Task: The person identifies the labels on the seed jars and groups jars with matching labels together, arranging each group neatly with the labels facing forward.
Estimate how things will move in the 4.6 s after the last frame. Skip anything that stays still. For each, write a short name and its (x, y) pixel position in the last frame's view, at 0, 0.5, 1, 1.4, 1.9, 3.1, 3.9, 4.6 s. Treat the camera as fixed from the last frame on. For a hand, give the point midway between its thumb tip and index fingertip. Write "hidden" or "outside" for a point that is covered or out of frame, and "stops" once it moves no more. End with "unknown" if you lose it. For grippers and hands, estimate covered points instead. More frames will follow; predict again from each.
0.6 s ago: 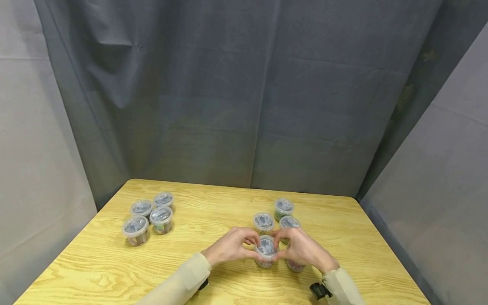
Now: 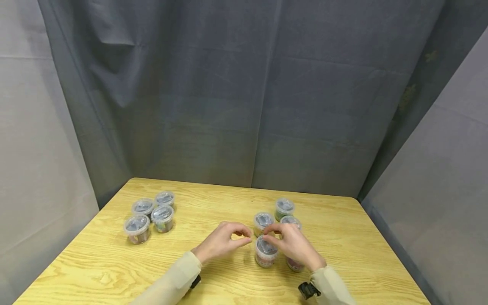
seed jar with green label: (163, 219) (163, 219) (163, 219) (163, 219) (163, 219) (172, 216) (199, 211) (218, 203)
left hand: (258, 237) (240, 230) (219, 218) (199, 214) (175, 212) (180, 219) (206, 210) (222, 202)
right hand: (269, 235) (254, 231) (231, 230) (214, 228) (194, 223) (193, 215) (213, 206) (235, 201)

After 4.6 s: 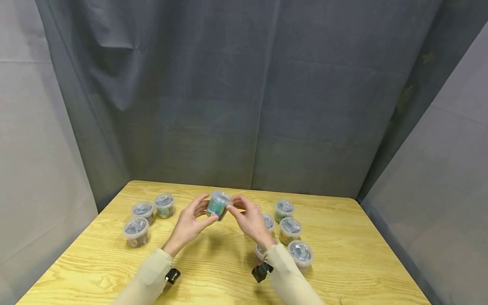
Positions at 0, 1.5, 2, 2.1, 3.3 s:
seed jar with green label: (218, 205) (229, 204) (238, 204) (241, 206) (262, 199)
left hand: (222, 204) (233, 206) (243, 205) (244, 203) (267, 199)
right hand: (235, 203) (246, 202) (253, 203) (255, 203) (275, 202)

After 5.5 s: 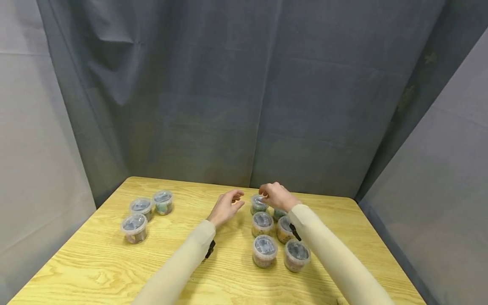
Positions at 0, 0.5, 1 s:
left hand: (252, 196) (241, 197) (227, 201)
right hand: (267, 197) (256, 202) (239, 200)

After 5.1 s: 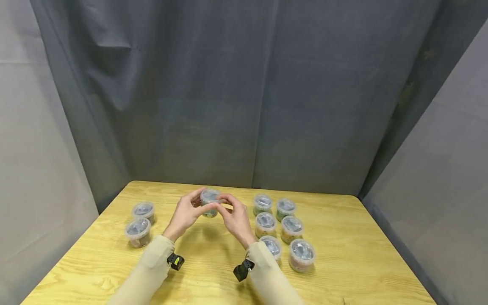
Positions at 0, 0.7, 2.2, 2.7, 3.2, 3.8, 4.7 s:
seed jar with green label: (210, 202) (225, 200) (234, 204) (235, 205) stops
left hand: (218, 194) (231, 202) (238, 206) (240, 207) (242, 208) stops
right hand: (223, 200) (241, 197) (247, 200) (247, 200) (249, 200) stops

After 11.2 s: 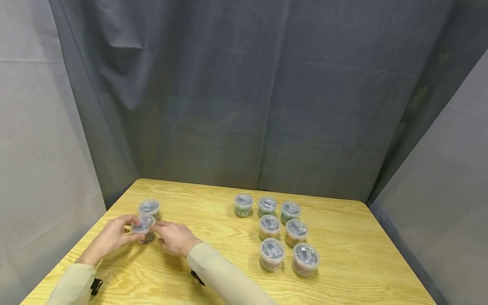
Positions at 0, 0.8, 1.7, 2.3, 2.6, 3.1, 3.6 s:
seed jar with purple label: (143, 229) (151, 228) (188, 216) (205, 215) (211, 213) (220, 207) (227, 210)
left hand: (153, 229) (155, 230) (193, 217) (209, 210) (215, 208) (224, 210) (232, 214)
right hand: (164, 232) (169, 226) (202, 214) (218, 211) (226, 208) (235, 202) (242, 206)

